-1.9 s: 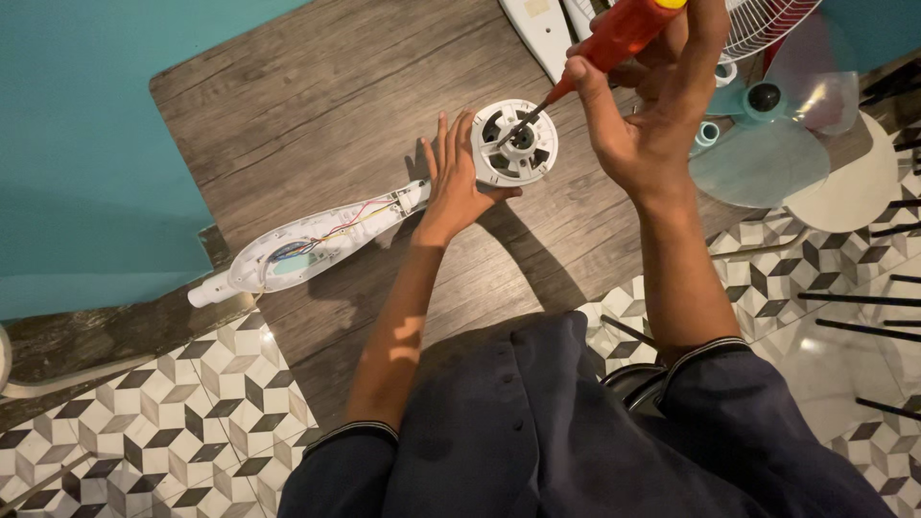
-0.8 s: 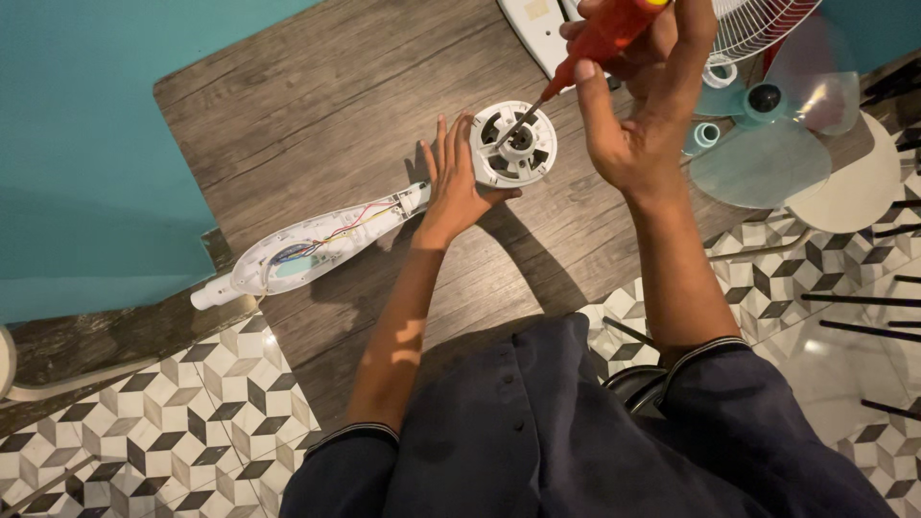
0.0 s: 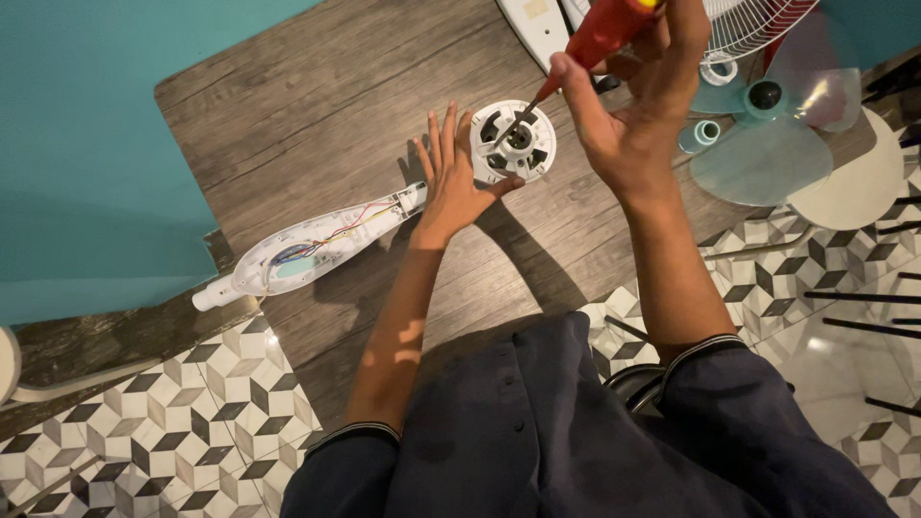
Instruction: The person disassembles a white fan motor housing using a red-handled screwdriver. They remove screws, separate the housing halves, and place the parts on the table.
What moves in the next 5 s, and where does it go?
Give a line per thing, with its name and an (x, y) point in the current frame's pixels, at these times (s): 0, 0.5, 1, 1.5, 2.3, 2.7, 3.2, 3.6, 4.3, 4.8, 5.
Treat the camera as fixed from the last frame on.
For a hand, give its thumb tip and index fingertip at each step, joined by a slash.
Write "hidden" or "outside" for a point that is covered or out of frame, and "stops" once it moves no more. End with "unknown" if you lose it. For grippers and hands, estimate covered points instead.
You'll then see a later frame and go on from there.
red-handled screwdriver: (576, 60) (583, 63) (578, 67) (576, 69) (587, 66) (602, 62) (647, 49) (686, 47) (737, 68) (734, 70) (730, 72)
small metal screw: hidden hidden hidden hidden hidden (495, 141) (487, 120) (498, 111) (523, 116) stops
left hand: (524, 191)/(466, 113) (529, 192)/(470, 113) (529, 191)/(470, 111) (531, 190)/(470, 110) (531, 191)/(471, 110) (531, 191)/(471, 112) (521, 203)/(471, 114) (522, 207)/(479, 124) (501, 197)/(513, 135) (477, 181)/(524, 159) (475, 185)/(523, 166)
right hand: (560, 58)/outside (587, 49)/outside (580, 55)/outside (576, 61)/outside (592, 51)/outside (614, 40)/outside (693, 20)/outside (761, 17)/outside (797, 52)/outside (794, 57)/outside (792, 57)/outside

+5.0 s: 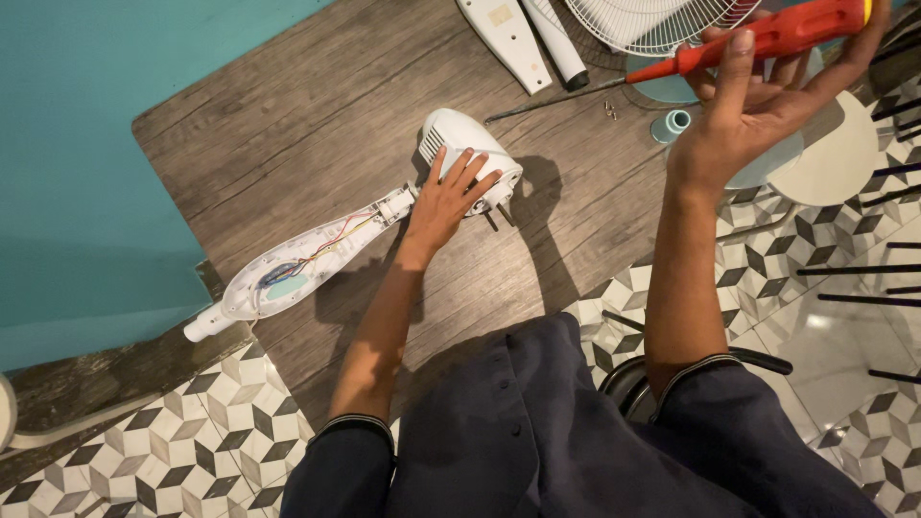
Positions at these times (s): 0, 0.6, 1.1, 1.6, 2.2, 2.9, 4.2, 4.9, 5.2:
red-handled screwdriver: (679, 62) (673, 76) (671, 84) (673, 95) (666, 100) (627, 151) (608, 189) stops
white fan motor housing with neck: (389, 209) (387, 201) (385, 197) (379, 189) stops
small metal screw: (485, 119) (484, 126) (478, 133) (484, 138) (485, 142) (486, 145) (566, 162) (579, 168) (585, 162)
left hand: (455, 190)/(500, 169) (459, 227)/(489, 177) (483, 161)/(471, 131) (487, 147)/(483, 131) (485, 147)/(485, 139) (486, 156)/(487, 148) (569, 165)/(561, 163) (582, 168)/(580, 167) (586, 162)/(585, 163)
right hand: (736, 44)/(866, 35) (738, 55)/(852, 48) (732, 61)/(848, 49) (737, 73)/(836, 62) (728, 80)/(824, 67) (684, 145)/(715, 151) (649, 191)/(652, 200) (626, 204)/(645, 192) (633, 197)/(650, 187)

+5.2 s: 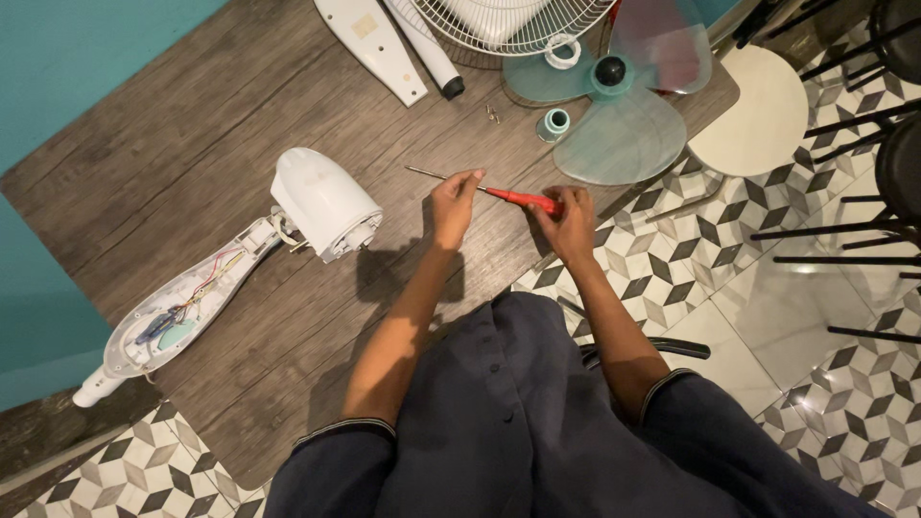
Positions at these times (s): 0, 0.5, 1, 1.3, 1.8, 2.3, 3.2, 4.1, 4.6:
red-handled screwdriver: (502, 194) (501, 194) (501, 194) (501, 194) (501, 194) (501, 194) (489, 217) (450, 269) (407, 293)
small metal screw: (479, 173) (503, 161) (500, 161) (505, 141) (509, 131) (502, 135) stops
left hand: (478, 176)/(481, 173) (497, 164)/(507, 164) (492, 165)/(498, 165) (491, 162)/(481, 139) (504, 180)/(484, 136) (499, 180)/(483, 138) (470, 237)/(451, 191) (447, 286)/(442, 236) (419, 285)/(411, 242)
right hand: (530, 208)/(549, 193) (508, 177)/(517, 160) (505, 162)/(509, 156) (507, 142)/(511, 141) (514, 132)/(517, 130) (512, 142)/(513, 138) (499, 223)/(499, 206) (469, 260)/(474, 250) (437, 273)/(444, 261)

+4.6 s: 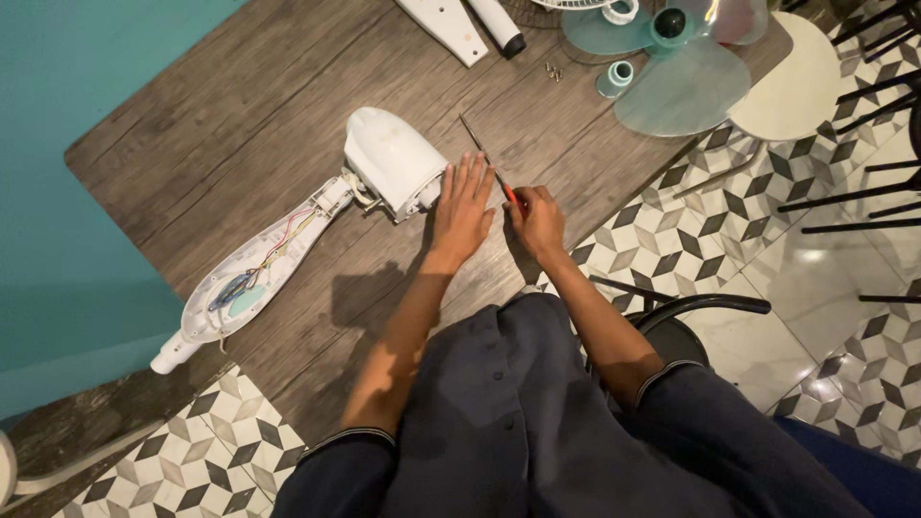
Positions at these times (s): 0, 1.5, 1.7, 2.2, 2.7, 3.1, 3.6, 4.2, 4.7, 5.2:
red-handled screwdriver: (508, 191) (486, 226) (486, 226) (486, 226) (486, 226) (486, 226) (486, 226) (488, 206) (480, 203) (459, 215)
white fan motor housing with neck: (331, 197) (339, 208) (339, 207) (337, 205) (334, 214) (335, 214) (338, 214) (336, 214) (336, 216) (338, 221)
left hand: (493, 213)/(491, 164) (422, 216)/(386, 174) (422, 215)/(385, 174) (414, 202)/(380, 166) (402, 164)/(384, 145) (452, 216)/(363, 141) (452, 201)/(370, 131) (448, 196)/(357, 128) (444, 191)/(349, 125) (439, 190)/(376, 121)
right hand: (508, 202)/(514, 192) (454, 189)/(451, 160) (450, 188)/(448, 158) (452, 171)/(452, 149) (447, 144)/(456, 131) (445, 139)/(454, 127) (488, 177)/(497, 160) (507, 213)/(518, 186) (516, 164)/(561, 130) (503, 165)/(540, 119)

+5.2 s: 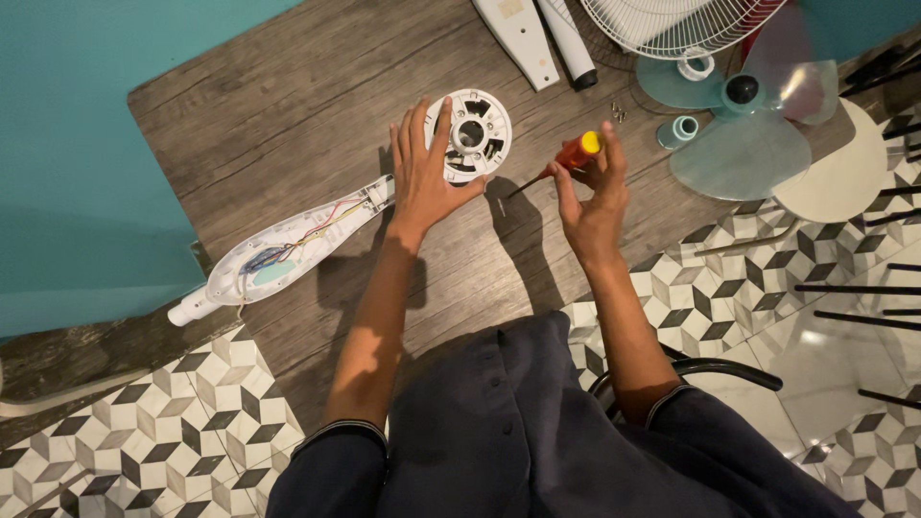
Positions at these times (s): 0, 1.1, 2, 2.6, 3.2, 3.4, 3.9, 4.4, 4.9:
red-handled screwdriver: (558, 164) (557, 127) (553, 125) (551, 106) (562, 108) (565, 106) (563, 108) (566, 101) (578, 108)
left hand: (482, 182)/(444, 102) (493, 182)/(448, 101) (499, 180)/(452, 100) stops
right hand: (556, 165)/(607, 125) (595, 133)/(687, 118) (574, 134)/(655, 109) (560, 119)/(644, 78) (552, 125)/(639, 83) (553, 128)/(634, 93) (558, 116)/(627, 67) (561, 114)/(636, 68) (576, 114)/(656, 73)

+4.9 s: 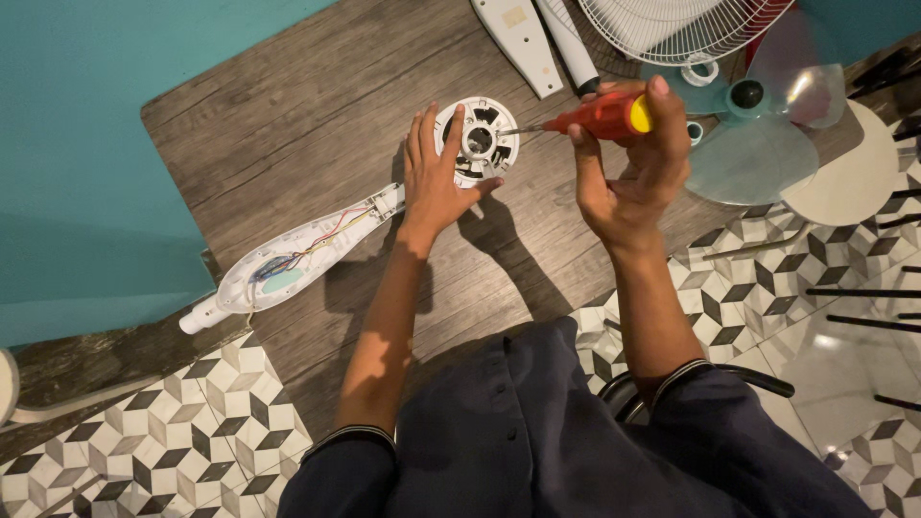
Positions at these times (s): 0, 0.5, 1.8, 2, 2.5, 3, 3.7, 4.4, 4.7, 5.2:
red-handled screwdriver: (578, 121) (580, 121) (578, 116) (569, 122) (575, 121) (579, 118) (604, 146) (574, 151) (562, 148) (547, 140)
right hand: (578, 124)/(656, 84) (580, 123)/(658, 85) (578, 127)/(652, 96) (557, 130)/(637, 96) (576, 132)/(652, 91) (562, 121)/(653, 83) (606, 147)/(717, 139) (570, 155)/(653, 135) (554, 155)/(631, 134) (543, 146)/(604, 109)

